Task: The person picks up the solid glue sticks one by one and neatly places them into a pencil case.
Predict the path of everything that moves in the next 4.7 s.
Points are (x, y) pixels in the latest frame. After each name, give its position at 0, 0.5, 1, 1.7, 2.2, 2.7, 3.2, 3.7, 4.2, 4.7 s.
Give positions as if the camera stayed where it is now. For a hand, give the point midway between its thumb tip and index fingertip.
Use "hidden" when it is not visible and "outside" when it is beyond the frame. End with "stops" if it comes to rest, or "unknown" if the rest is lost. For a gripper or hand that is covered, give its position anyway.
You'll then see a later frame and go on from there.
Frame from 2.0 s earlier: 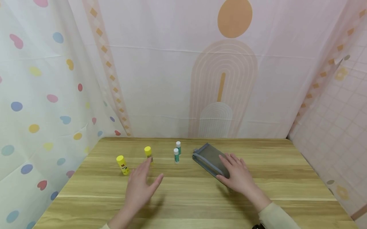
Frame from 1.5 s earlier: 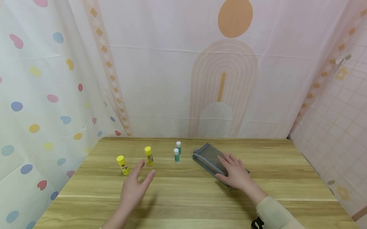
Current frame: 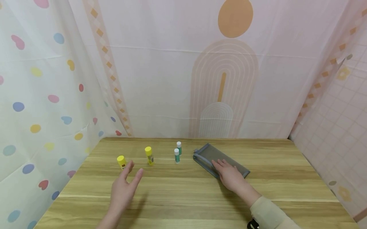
yellow glue stick: (123, 165) (123, 165) (123, 165) (123, 165) (123, 166) (124, 166) (127, 167) (134, 167) (140, 170) (146, 171)
left hand: (129, 164) (112, 161) (103, 161) (109, 160) (114, 160) (116, 162) (119, 162) (125, 162) (130, 164) (136, 165)

